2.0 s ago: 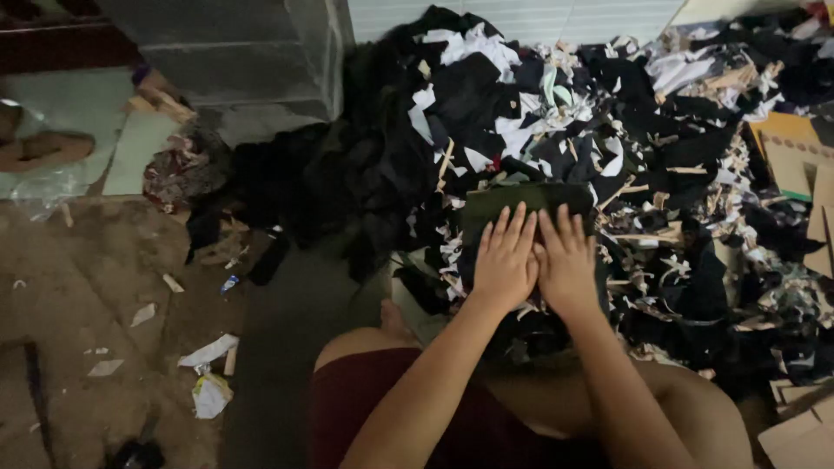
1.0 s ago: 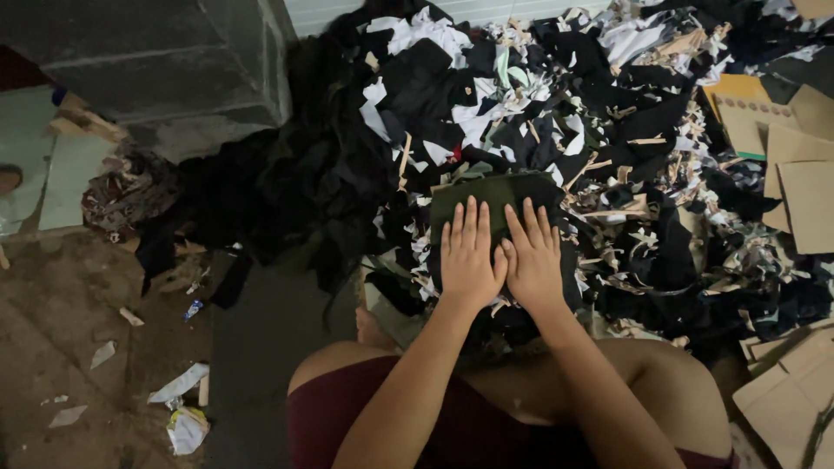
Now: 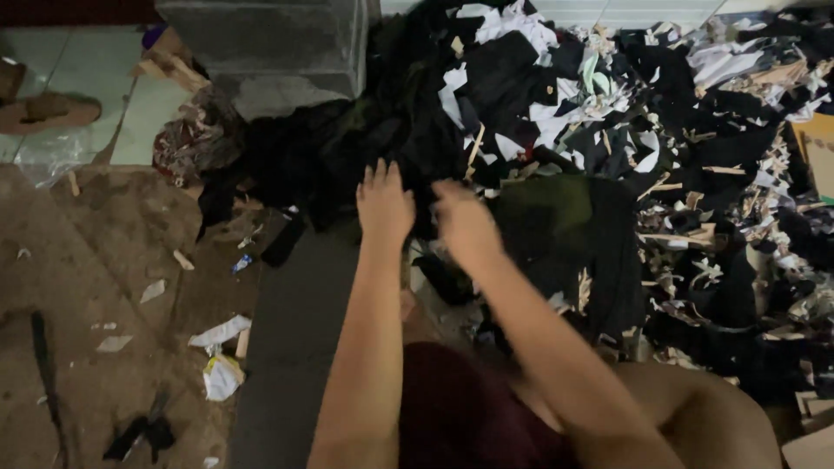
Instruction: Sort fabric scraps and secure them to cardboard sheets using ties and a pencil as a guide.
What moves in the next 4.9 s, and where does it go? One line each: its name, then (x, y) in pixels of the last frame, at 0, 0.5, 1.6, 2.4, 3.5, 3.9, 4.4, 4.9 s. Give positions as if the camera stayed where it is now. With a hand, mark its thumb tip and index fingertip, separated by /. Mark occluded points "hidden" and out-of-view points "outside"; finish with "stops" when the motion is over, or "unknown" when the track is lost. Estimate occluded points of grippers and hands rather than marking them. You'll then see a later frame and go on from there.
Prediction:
small black fabric scrap: hidden (404, 226) (634, 265) (672, 227) (617, 290) (630, 299) (638, 301) (604, 293)
left hand: (409, 195)/(393, 163) (397, 223)/(390, 218) (605, 268)/(601, 230) (621, 303)/(628, 270) (552, 301)/(551, 272) (581, 314)/(576, 300) (618, 325)/(615, 291) (567, 297)/(570, 267)
right hand: (443, 210)/(433, 184) (416, 231)/(415, 221) (650, 231)/(646, 244) (728, 177)/(725, 188) (674, 289)/(689, 282) (677, 299)/(671, 287) (631, 295)/(625, 264) (610, 306)/(623, 264)

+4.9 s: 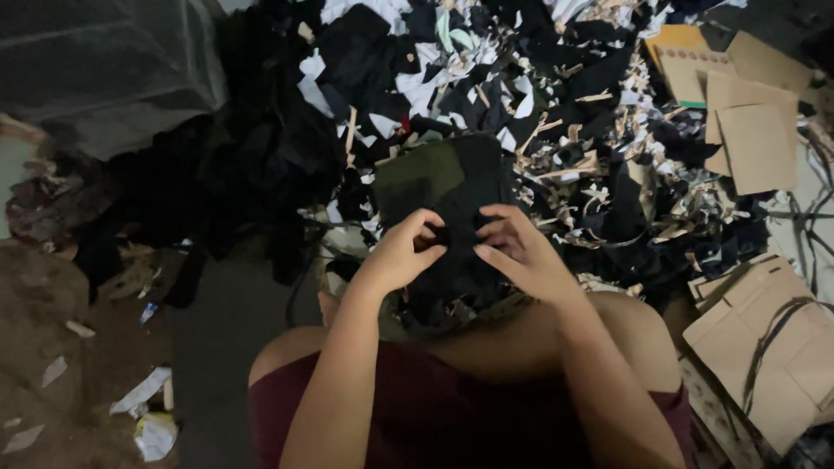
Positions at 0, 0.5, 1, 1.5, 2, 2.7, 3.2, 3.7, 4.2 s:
left hand: (443, 255)/(441, 226) (427, 255)/(418, 232) (444, 218)/(435, 178) (410, 197)/(404, 165) (425, 205)/(419, 176) (429, 206)/(422, 179) (440, 208)/(433, 172) (444, 213)/(438, 175) (446, 215)/(441, 181)
right hand: (480, 253)/(484, 210) (505, 225)/(505, 206) (441, 258)/(456, 204) (441, 329)/(417, 256) (445, 274)/(429, 258) (441, 281)/(416, 265) (444, 239)/(456, 188) (453, 229)/(462, 186) (452, 222)/(456, 185)

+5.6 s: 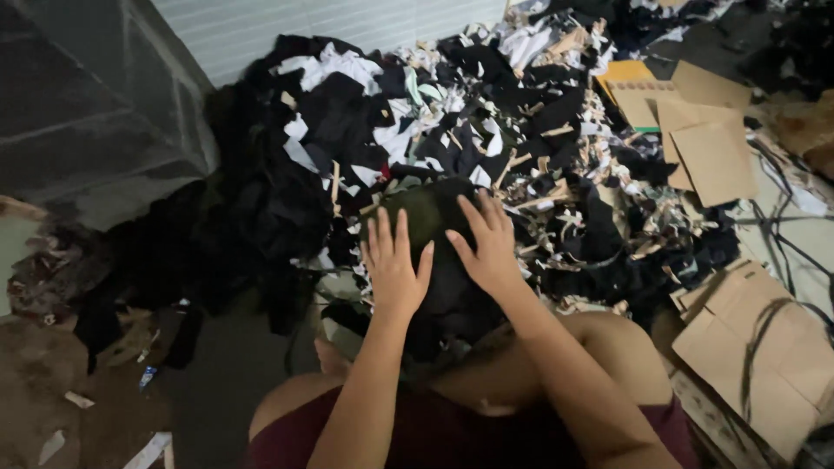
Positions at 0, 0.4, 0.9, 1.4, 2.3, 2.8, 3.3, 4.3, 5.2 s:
wide black fabric scrap: hidden hidden hidden hidden hidden (331, 139) (338, 128) (440, 264) (444, 267)
left hand: (431, 246)/(401, 210) (431, 246)/(396, 215) (432, 249)/(398, 217) (429, 240)/(405, 210) (429, 243)/(412, 211) (350, 181)/(333, 164) (330, 141)/(318, 127) (439, 210)/(421, 206) (410, 259)/(397, 248)
right hand: (450, 234)/(461, 198) (443, 239)/(461, 204) (447, 242)/(463, 208) (442, 236)/(454, 198) (440, 240)/(444, 207) (385, 174)/(380, 153) (351, 135)/(342, 108) (436, 217)/(440, 205) (473, 236)/(471, 219)

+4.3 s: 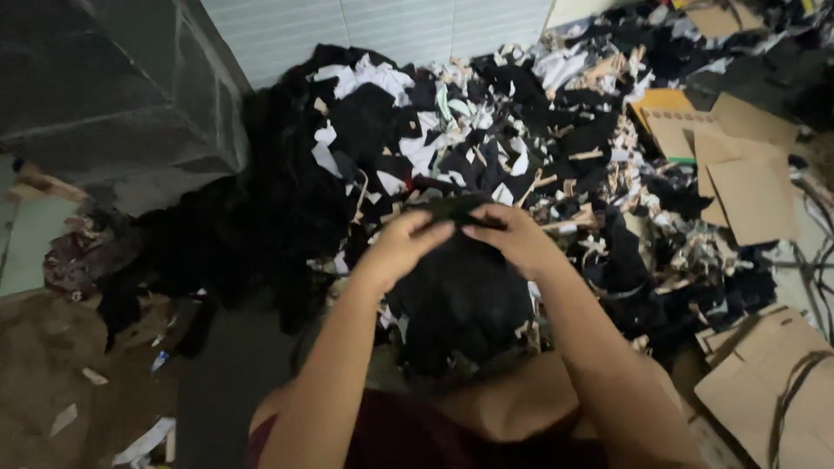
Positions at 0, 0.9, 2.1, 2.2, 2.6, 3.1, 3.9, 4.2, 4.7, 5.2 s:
square brown cardboard sheet: (771, 397) (771, 397) (771, 397) (771, 397) (771, 397) (791, 415) (677, 342) (507, 292) (450, 300) (447, 294)
left hand: (462, 226)/(444, 220) (428, 272)/(416, 260) (443, 281)/(429, 246) (442, 281)/(428, 245) (552, 315)/(555, 277) (712, 431)/(695, 380) (614, 364)/(571, 333) (454, 354)/(417, 312) (426, 347)/(400, 311) (451, 290)/(446, 254)
right hand: (458, 232)/(463, 220) (494, 255)/(493, 238) (449, 283)/(451, 246) (448, 281)/(451, 245) (554, 303)/(572, 269) (690, 424)/(719, 405) (734, 408)/(761, 388) (573, 325)/(579, 309) (513, 314)/(516, 285) (456, 297)/(458, 264)

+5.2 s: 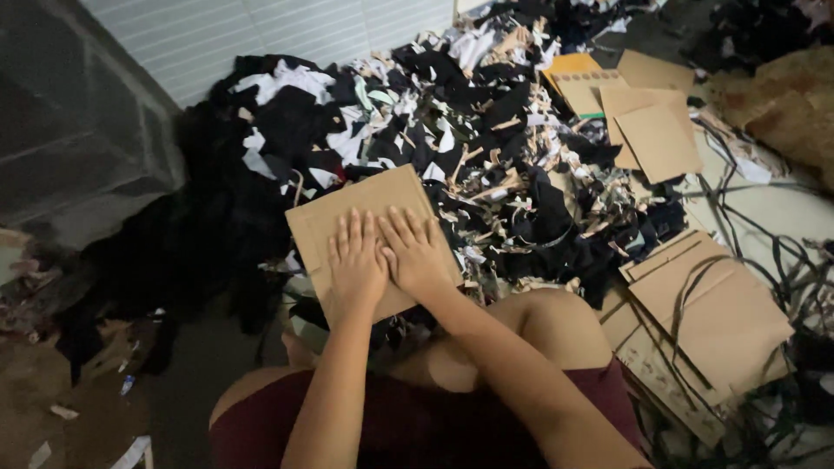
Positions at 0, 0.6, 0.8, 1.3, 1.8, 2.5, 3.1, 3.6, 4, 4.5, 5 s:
long dark tie strap: hidden hidden (520, 249) (442, 205) (369, 221) (369, 219) (362, 223) (362, 226) (364, 224) (369, 221) (380, 217)
left hand: (378, 245)/(368, 214) (388, 244)/(380, 216) (387, 243)/(380, 215) (390, 241)/(382, 214) (323, 223)/(317, 215) (335, 297)/(329, 291) (282, 239)/(287, 228) (144, 264)/(138, 259) (147, 288)/(126, 286) (318, 280)/(316, 273) (295, 313)/(298, 307)
right hand: (382, 249)/(379, 219) (478, 220)/(467, 212) (514, 241)/(522, 238) (435, 204)/(443, 209) (374, 221)/(378, 223) (367, 230)/(365, 228) (375, 229)/(368, 225) (372, 230)/(365, 226) (369, 232)/(360, 228) stops

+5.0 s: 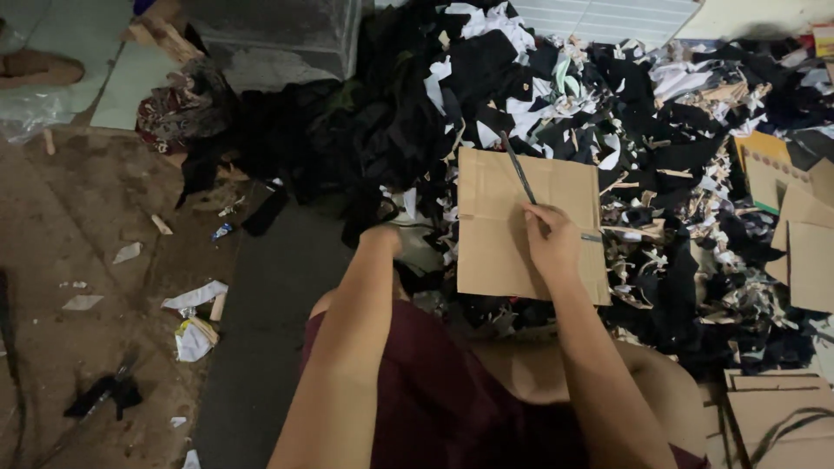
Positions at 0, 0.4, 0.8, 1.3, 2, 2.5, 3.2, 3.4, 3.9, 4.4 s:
long dark tie strap: (534, 207) (533, 208) (540, 204) (546, 205) (537, 202) (543, 203) (541, 202) (532, 219) (539, 224) (528, 218)
left hand: (394, 252)/(394, 246) (395, 211)/(397, 208) (358, 171)/(372, 162) (498, 431)/(520, 448) (428, 211)/(421, 210) (421, 187)/(405, 214) (457, 253)/(462, 255) (541, 229)/(534, 247) (553, 209)/(549, 216) (524, 215)/(521, 212)
right hand: (529, 216)/(522, 208) (532, 214)/(524, 208) (535, 213)/(528, 207) (535, 209)/(528, 203) (537, 207)/(532, 201) (536, 212)/(529, 205) (538, 206)/(535, 200) (536, 220)/(526, 205) (518, 228)/(518, 229) (521, 209)/(526, 222)

